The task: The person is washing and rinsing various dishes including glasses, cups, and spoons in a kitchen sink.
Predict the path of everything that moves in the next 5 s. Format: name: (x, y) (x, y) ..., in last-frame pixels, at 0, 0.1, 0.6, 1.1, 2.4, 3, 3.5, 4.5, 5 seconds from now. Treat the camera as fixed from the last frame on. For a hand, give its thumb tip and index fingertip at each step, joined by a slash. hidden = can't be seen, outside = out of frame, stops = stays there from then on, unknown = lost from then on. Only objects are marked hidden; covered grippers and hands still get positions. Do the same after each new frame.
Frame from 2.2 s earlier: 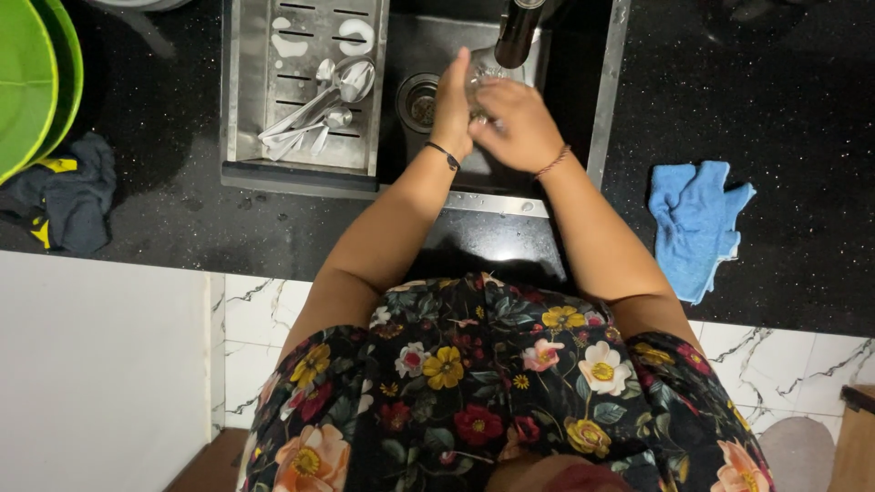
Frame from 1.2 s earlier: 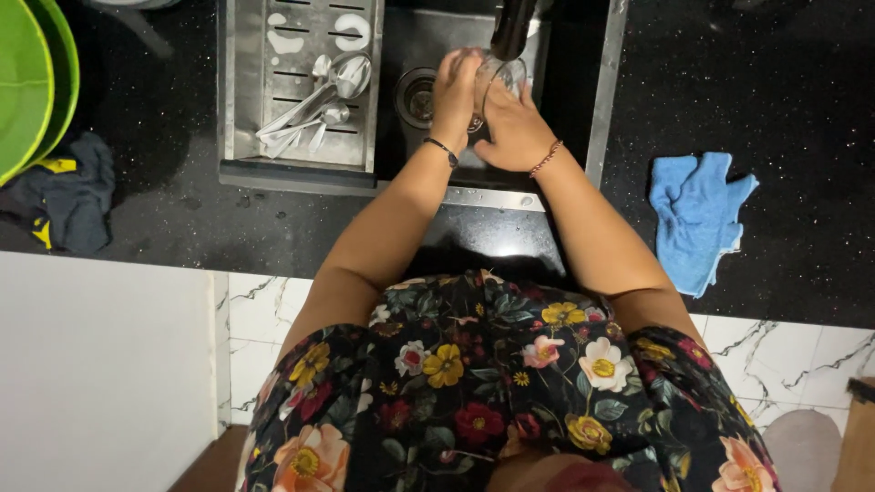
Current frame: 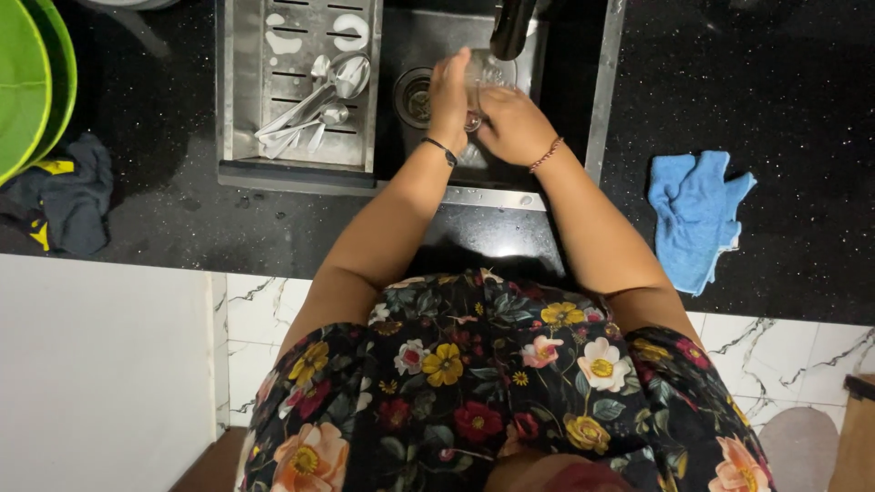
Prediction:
clear glass mug: (488, 82) (488, 81) (497, 85) (484, 84) (480, 92) (483, 78) (488, 85) (458, 137) (514, 176)
left hand: (465, 51)/(466, 54) (461, 49)/(465, 56) (494, 63)/(489, 45) (492, 63)/(488, 54) (477, 62)/(480, 57) (450, 53)/(468, 58) (460, 52)/(482, 57) (472, 79)/(473, 83) (532, 124)/(523, 114)
right hand: (483, 125)/(475, 102) (484, 116)/(478, 106) (517, 60)/(503, 63) (493, 83)/(488, 90) (474, 122)/(474, 97) (490, 88)/(490, 86) (526, 54)/(511, 64) (513, 93)/(503, 92) (537, 146)/(552, 139)

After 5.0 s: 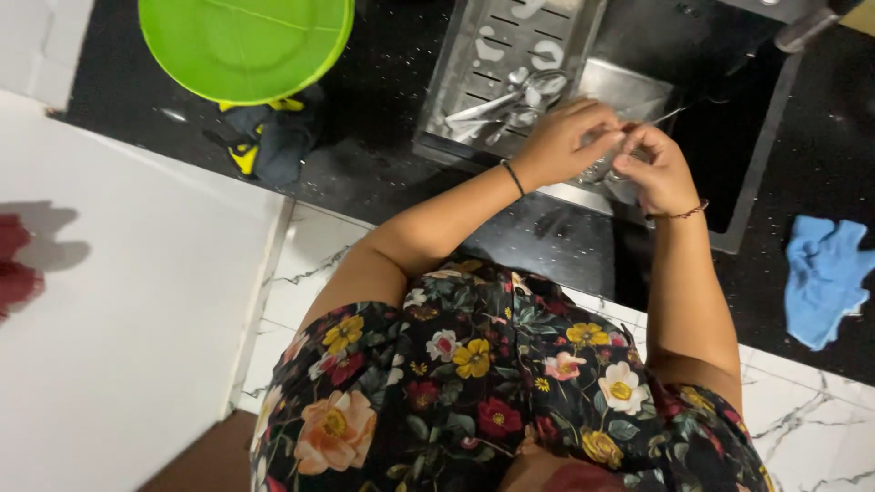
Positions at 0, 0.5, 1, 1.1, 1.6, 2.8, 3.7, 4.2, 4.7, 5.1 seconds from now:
clear glass mug: (606, 157) (539, 122) (489, 96) (487, 94) (301, 37) stops
large steel spoon: hidden hidden hidden hidden hidden (620, 121) (610, 121) (602, 113) (607, 119) (611, 119)
left hand: (617, 135)/(609, 125) (527, 196)/(529, 187) (549, 231)/(550, 228) (551, 233)/(551, 229) (544, 227)/(546, 224) (535, 221)/(534, 220) (604, 118)/(609, 94) (597, 109)/(602, 114) (605, 115)/(607, 123) (609, 122)/(613, 129)
right hand: (614, 161)/(629, 157) (536, 154)/(558, 148) (494, 139)/(513, 132) (493, 139)/(511, 132) (610, 126)/(618, 116) (619, 106)/(624, 108) (662, 104)/(669, 105) (629, 100)/(634, 92) (629, 100)/(627, 100) (636, 98)/(635, 93)

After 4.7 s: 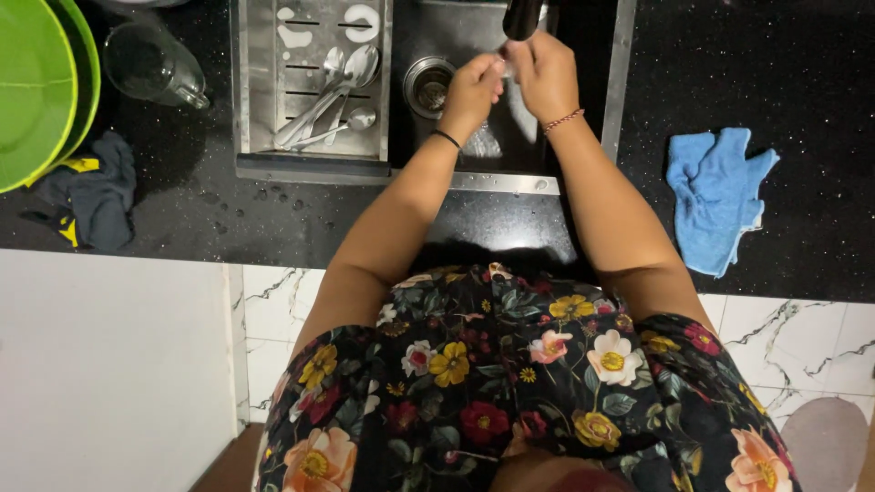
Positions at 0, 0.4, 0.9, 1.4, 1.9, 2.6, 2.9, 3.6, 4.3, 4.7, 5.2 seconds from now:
large steel spoon: (502, 68) (501, 68) (501, 62) (490, 63) (504, 58) (536, 37) (512, 69) (468, 75) (417, 63) (93, 211) (46, 158)
left hand: (502, 64)/(508, 71) (507, 71)/(513, 76) (503, 72)/(509, 77) (487, 65)/(496, 76) (496, 70)/(509, 77) (477, 62)/(487, 54) (501, 74)/(501, 89) (483, 69)/(487, 71) (472, 32)/(475, 12) (256, 126)/(253, 106) (110, 113)/(95, 70)
right hand: (512, 44)/(512, 45) (519, 40)/(517, 35) (515, 43)/(517, 45) (498, 61)/(499, 27) (515, 39)/(530, 16) (622, 5)/outside (569, 13)/outside (489, 63)/(489, 55) (501, 108)/(500, 99) (513, 146)/(518, 137) (453, 117)/(455, 104)

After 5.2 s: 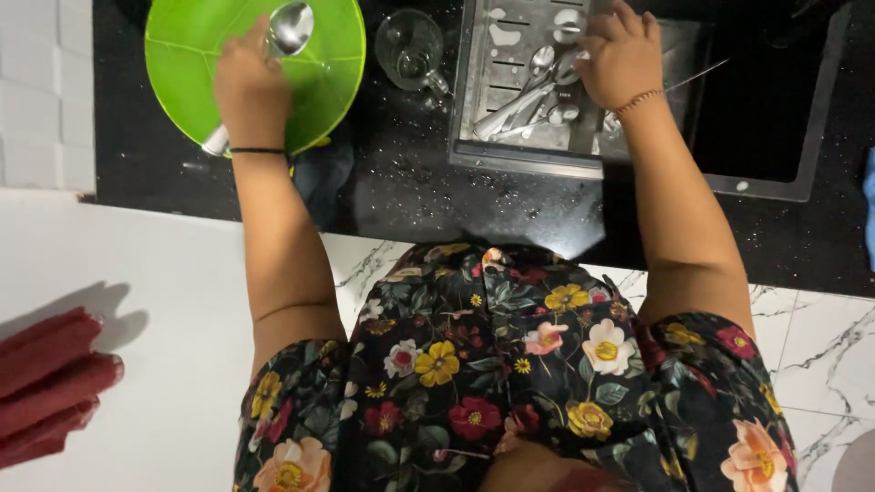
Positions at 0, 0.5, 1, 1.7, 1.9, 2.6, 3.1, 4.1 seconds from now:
large steel spoon: (260, 74) (252, 73) (258, 73) (165, 37) stops
large steel spoon: (530, 94) (530, 94) (554, 76) (666, 68) (646, 56) (607, 20) (611, 32) (601, 42)
left hand: (269, 59)/(262, 14) (273, 73)/(264, 24) (306, 59)/(291, 12) (581, 90)/(586, 59) (611, 76)/(614, 36) (600, 23)/(602, 30) (604, 23)/(604, 38) (592, 22)/(608, 45)
right hand: (585, 61)/(588, 46) (607, 33)/(604, 36) (614, 36)/(620, 37) (763, 35)/(761, 40) (721, 22)/(720, 24) (620, 7)/outside (629, 9)/(626, 5) (617, 15)/(617, 14)

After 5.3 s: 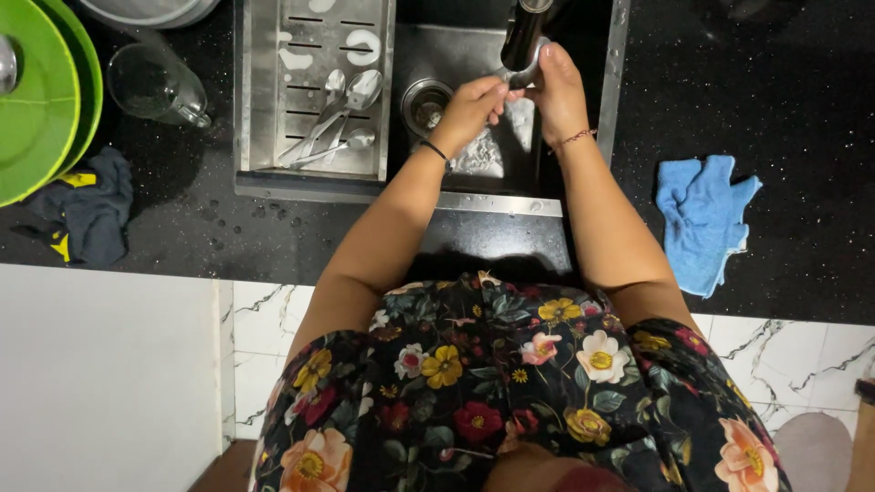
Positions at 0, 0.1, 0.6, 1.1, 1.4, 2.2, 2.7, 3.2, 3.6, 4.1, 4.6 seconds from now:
large steel spoon: (507, 85) (505, 84) (500, 91) (492, 89) (490, 86) (430, 80) (326, 139) (166, 116) (66, 101) (42, 112) (23, 107)
large steel spoon: (330, 120) (330, 120) (330, 120) (330, 120) (330, 120) (330, 120) (330, 120) (330, 120) (330, 120) (330, 120) (363, 120)
left hand: (505, 86)/(516, 98) (501, 86)/(511, 90) (498, 87)/(494, 97) (498, 97)/(504, 91) (482, 74)/(481, 67) (424, 49)/(434, 43) (378, 98)/(378, 79) unknown
right hand: (547, 44)/(531, 55) (539, 47)/(523, 55) (513, 75)/(509, 73) (501, 80)/(492, 81) (486, 103)/(491, 62) (493, 154)/(493, 156) (491, 143)/(489, 133) (480, 132)/(485, 121) (442, 100)/(444, 92) (444, 85)/(449, 79) (443, 81)/(446, 82)

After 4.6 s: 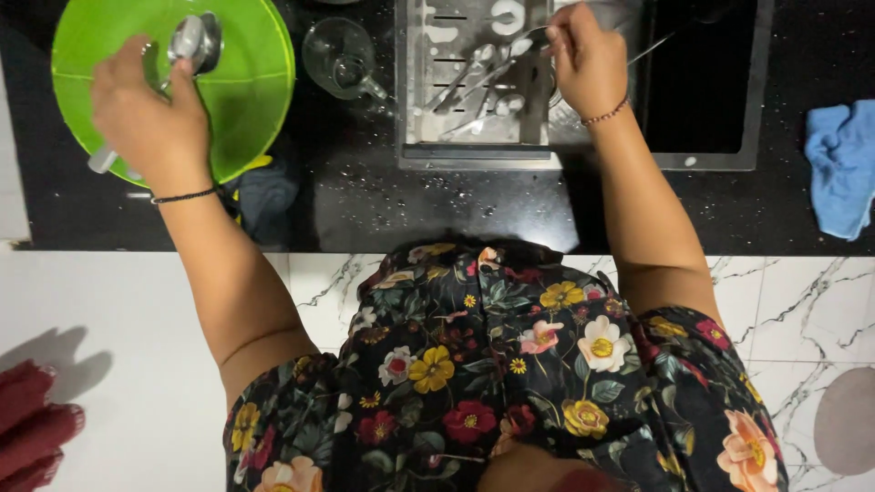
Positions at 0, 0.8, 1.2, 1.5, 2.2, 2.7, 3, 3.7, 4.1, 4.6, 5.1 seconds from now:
large steel spoon: (149, 94) (48, 88) (48, 88) (48, 88) (48, 88) (48, 88) (48, 88) hidden hidden hidden hidden
large steel spoon: (495, 71) (573, 79) (555, 36) (548, 41) (554, 37) (566, 35) (562, 40) (553, 37) (552, 36) (552, 39) (558, 43)
left hand: (180, 79)/(145, 44) (530, 41)/(535, 27) (537, 39)/(549, 36) (537, 39)/(545, 42) (535, 34)/(543, 34) (550, 50)/(548, 33) (545, 60)/(549, 53) (547, 42)/(549, 49) (547, 47)/(549, 37) (548, 55)/(548, 49) (545, 62)/(548, 45)
right hand: (554, 26)/(559, 26) (619, 22)/(623, 20) (567, 15)/(571, 7) (546, 38)/(555, 26) (574, 12)/(567, 10) (587, 8)/outside (558, 39)/(561, 10) (557, 24)/(556, 21) (551, 34)/(553, 8) (557, 27)/(558, 5) (583, 33)/(566, 21)

